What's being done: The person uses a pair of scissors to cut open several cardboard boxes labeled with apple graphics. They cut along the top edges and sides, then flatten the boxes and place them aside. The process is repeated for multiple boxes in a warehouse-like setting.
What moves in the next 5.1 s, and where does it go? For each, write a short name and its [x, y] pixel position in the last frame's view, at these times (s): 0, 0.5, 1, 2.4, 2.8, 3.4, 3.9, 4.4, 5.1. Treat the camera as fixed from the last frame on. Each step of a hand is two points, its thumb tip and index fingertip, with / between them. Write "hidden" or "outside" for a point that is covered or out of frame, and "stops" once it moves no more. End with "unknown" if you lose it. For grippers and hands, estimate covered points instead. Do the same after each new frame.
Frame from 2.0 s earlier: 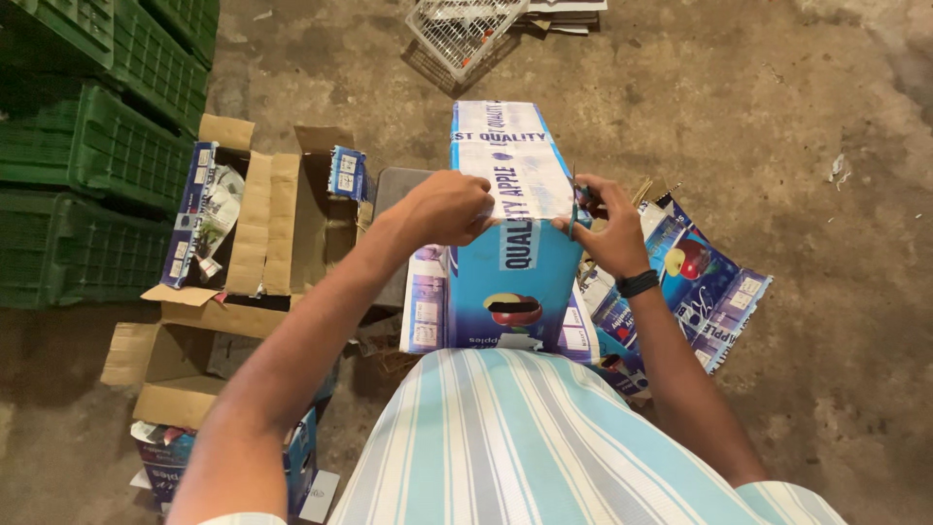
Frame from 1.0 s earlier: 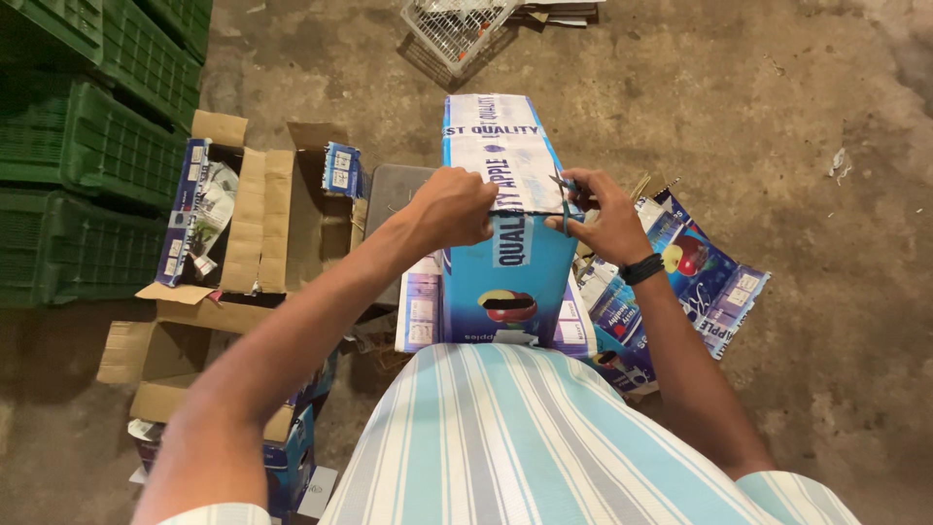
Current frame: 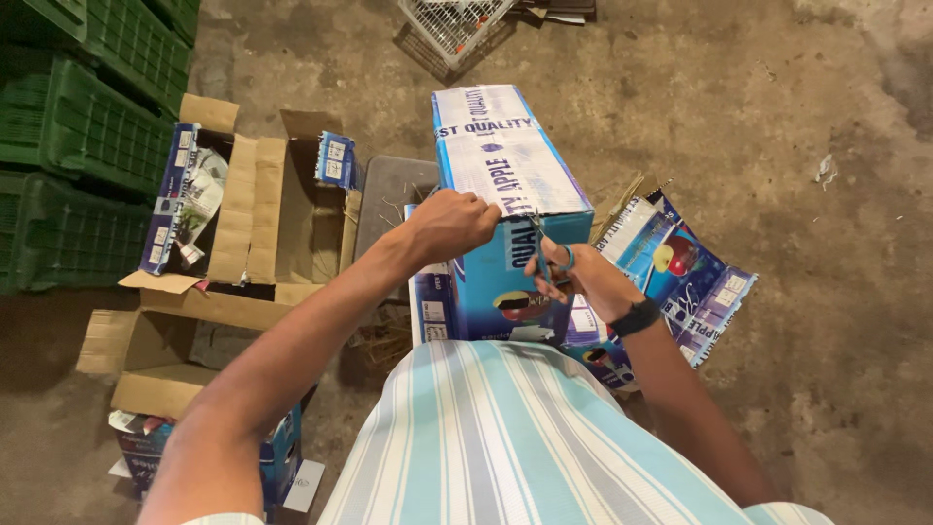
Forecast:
blue-handled scissors: [548, 251] [539, 239] [544, 227] [510, 201] [508, 205] [498, 192] [524, 158] [566, 205] [527, 255]
blue cardboard apple box: [510, 222] [509, 222] [510, 221] [497, 221] stops
left hand: [483, 221]/[478, 219] [479, 219]/[477, 217] [481, 216]/[482, 212] [488, 233]/[490, 222] [489, 224]/[475, 195] [466, 201]/[469, 194] [471, 205]/[471, 201] [479, 230]/[485, 226] [486, 236]/[492, 230]
right hand: [548, 236]/[533, 272] [521, 235]/[531, 265] [525, 214]/[540, 250] [528, 210]/[509, 190] [507, 207]/[501, 198] [485, 195]/[488, 181] [505, 165]/[514, 145] [546, 207]/[540, 207] [520, 225]/[542, 274]

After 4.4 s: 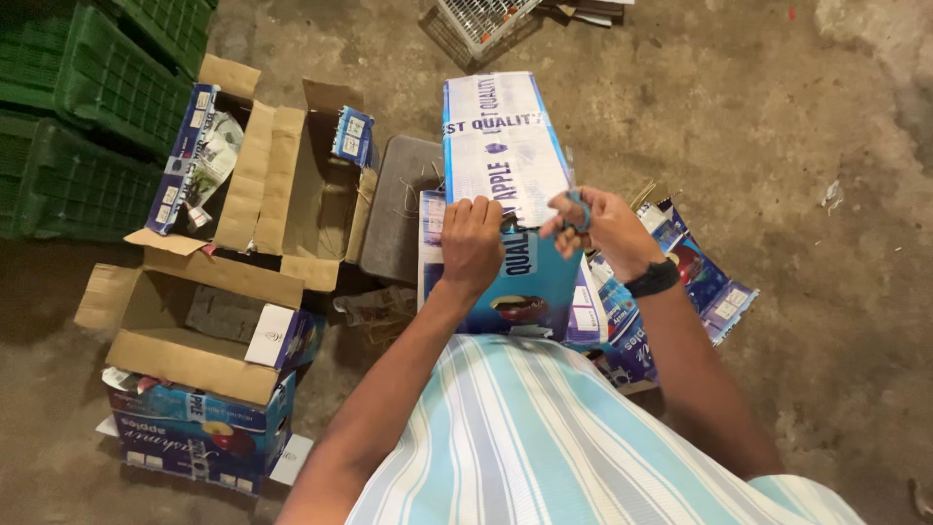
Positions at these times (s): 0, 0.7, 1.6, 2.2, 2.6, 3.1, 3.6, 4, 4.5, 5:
blue-handled scissors: [577, 209] [534, 254] [557, 258] [537, 256] [531, 246] [526, 243] [518, 244] [516, 234] [518, 240] [528, 233]
blue cardboard apple box: [507, 213] [501, 216] [507, 208] [499, 203] [495, 201] [490, 204] [486, 208] [485, 207] [485, 209] [493, 208]
left hand: [488, 225]/[495, 221] [495, 232]/[501, 226] [512, 264]/[511, 259] [486, 253]/[495, 246] stops
right hand: [558, 208]/[551, 208] [531, 223]/[547, 274] [538, 229]/[553, 255] [533, 232]/[546, 280] [526, 217]/[544, 268] [519, 210]/[538, 257] [507, 209]/[528, 254] [497, 207]/[522, 246] [498, 213]/[515, 242] [512, 206]/[528, 251]

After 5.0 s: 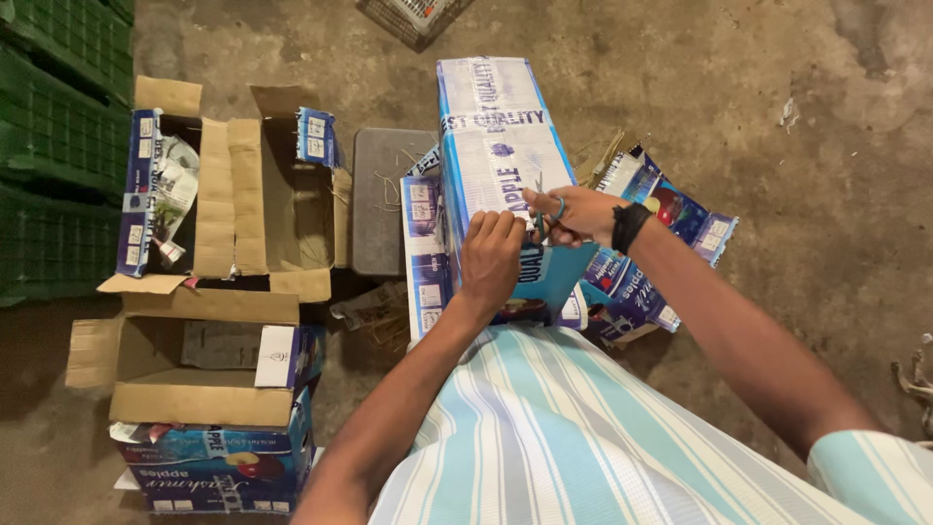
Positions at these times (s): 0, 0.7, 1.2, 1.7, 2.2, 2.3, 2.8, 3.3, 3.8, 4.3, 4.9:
blue-handled scissors: [545, 216] [545, 209] [534, 200] [562, 207] [538, 222] [533, 229] [519, 244] [521, 252] [503, 273] [508, 184] [523, 178]
blue cardboard apple box: [507, 197] [501, 201] [501, 199] [503, 193] [498, 201] [495, 207] [488, 208] [483, 213] [475, 212] [489, 217] [496, 216]
left hand: [511, 238]/[518, 231] [505, 235]/[511, 232] [504, 239]/[511, 235] [497, 233]/[505, 231] [492, 234]/[499, 225] [485, 227]/[493, 220] [455, 237]/[465, 218] [463, 251]/[433, 199] [435, 252]/[415, 218] [466, 282]/[448, 258] [492, 334]/[475, 299]
right hand: [526, 192]/[546, 234] [550, 156]/[545, 230] [524, 149]/[540, 207] [542, 183]/[547, 217] [511, 246]/[523, 199] [509, 246]/[521, 205] [497, 255]/[511, 216] [488, 261]/[508, 225] [485, 292]/[491, 261] [504, 172]/[499, 198] [523, 134]/[521, 201]

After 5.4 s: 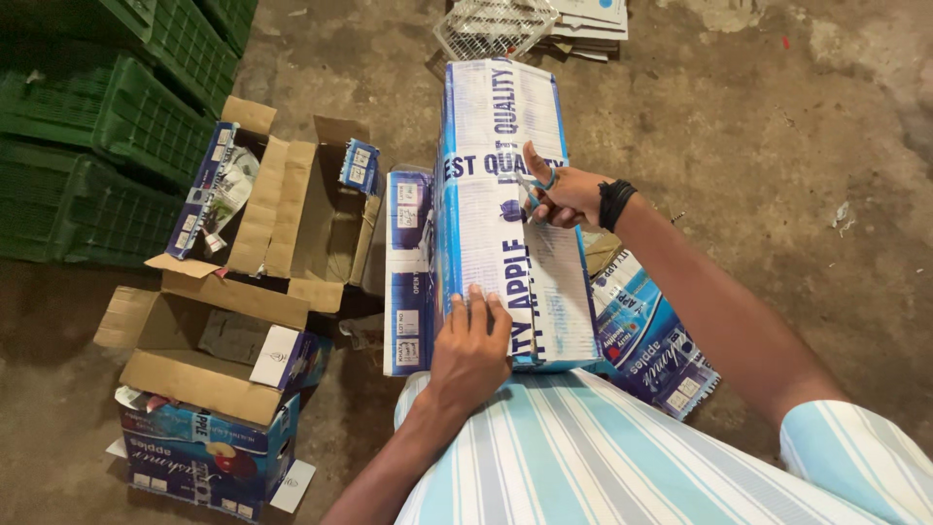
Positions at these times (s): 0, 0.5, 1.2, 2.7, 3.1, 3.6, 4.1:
blue-handled scissors: [535, 188] [527, 193] [526, 193] [542, 201] [534, 158] [560, 149] [554, 144]
blue cardboard apple box: [510, 225] [505, 226] [509, 226] [514, 238] [506, 229] [538, 182] [530, 198]
left hand: [490, 341]/[491, 296] [490, 331]/[490, 296] [489, 333]/[489, 300] [454, 307]/[442, 288] [387, 277]/[381, 255] [405, 232]/[370, 200] [420, 270]/[458, 230]
right hand: [532, 148]/[541, 205] [506, 163]/[526, 208] [509, 162]/[524, 206] [512, 210]/[515, 176] [511, 165]/[536, 162] [524, 145]/[554, 143] [522, 138]/[554, 142]

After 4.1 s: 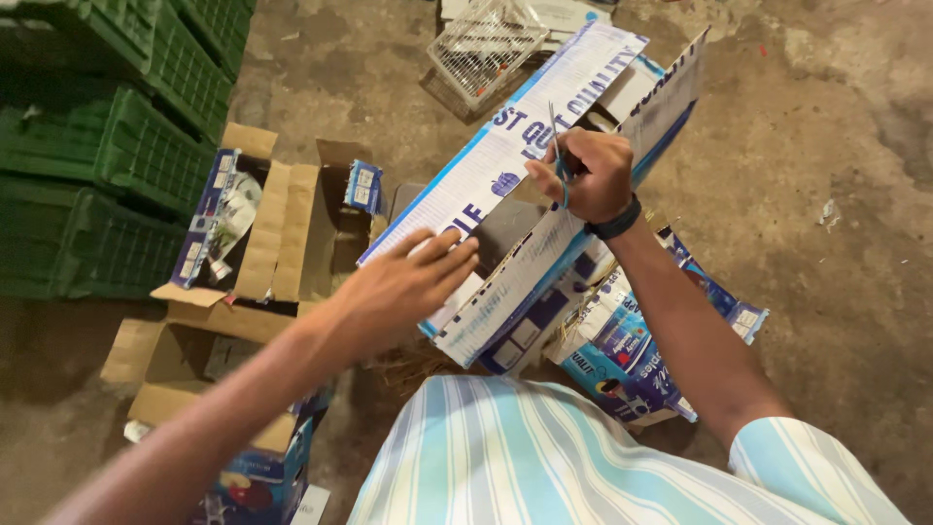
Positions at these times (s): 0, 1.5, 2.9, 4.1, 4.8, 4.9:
blue-handled scissors: [560, 163] [535, 282] [726, 254] [595, 342] [641, 376] hidden
blue cardboard apple box: [539, 219] [506, 271] [454, 341] [462, 411] stops
left hand: [433, 295]/[470, 255] [450, 417]/[445, 412] [283, 447]/[292, 425] [522, 384]/[533, 372] [503, 381]/[515, 369] [504, 377]/[513, 367]
right hand: [528, 160]/[560, 161] [506, 289]/[529, 275] [785, 241]/[714, 301] [640, 297]/[603, 372] [610, 391]/[599, 362] [613, 389]/[601, 365]

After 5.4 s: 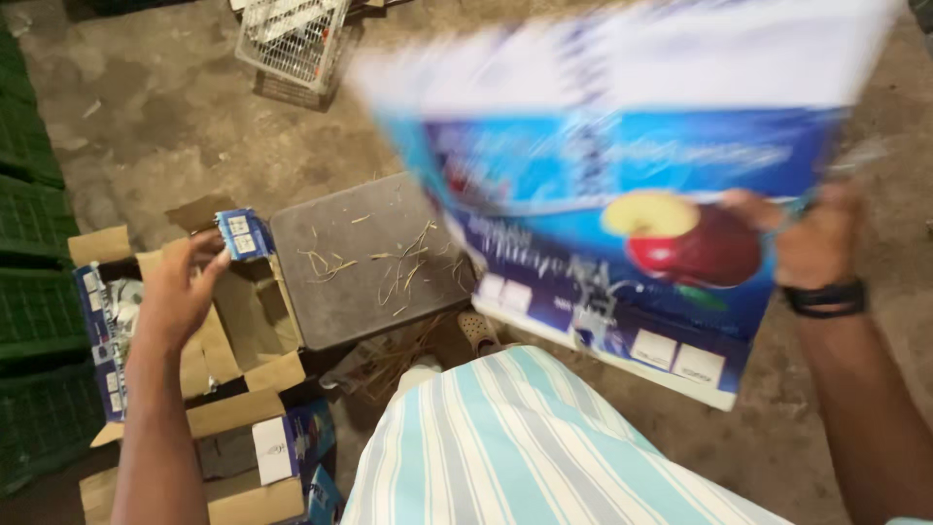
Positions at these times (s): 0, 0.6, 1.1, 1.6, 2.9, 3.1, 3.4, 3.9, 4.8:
blue-handled scissors: hidden hidden hidden [519, 204] [391, 271] [388, 287] [447, 321] [481, 290] [420, 235]
blue cardboard apple box: [620, 190] [806, 141] [598, 217] [590, 212] stops
blue cardboard apple box: [245, 309] [245, 309] [245, 309] [245, 309] [245, 309] [257, 299] [275, 297] [240, 279] [347, 190]
left hand: [226, 260]/[218, 240] [409, 392]/[410, 379] [411, 406]/[400, 398] [396, 444]/[401, 444] [336, 390]/[325, 389] [348, 353]/[333, 355] [367, 331]/[352, 333] [283, 344]/[273, 346] [342, 310]/[380, 292]
right hand: [729, 201]/[749, 172] [869, 217]/[844, 189] [607, 287]/[612, 299] [502, 213]/[512, 212] [378, 287]/[381, 273] [373, 300]/[374, 287] [430, 329]/[431, 313] [465, 298]/[466, 283] [397, 259]/[389, 203]

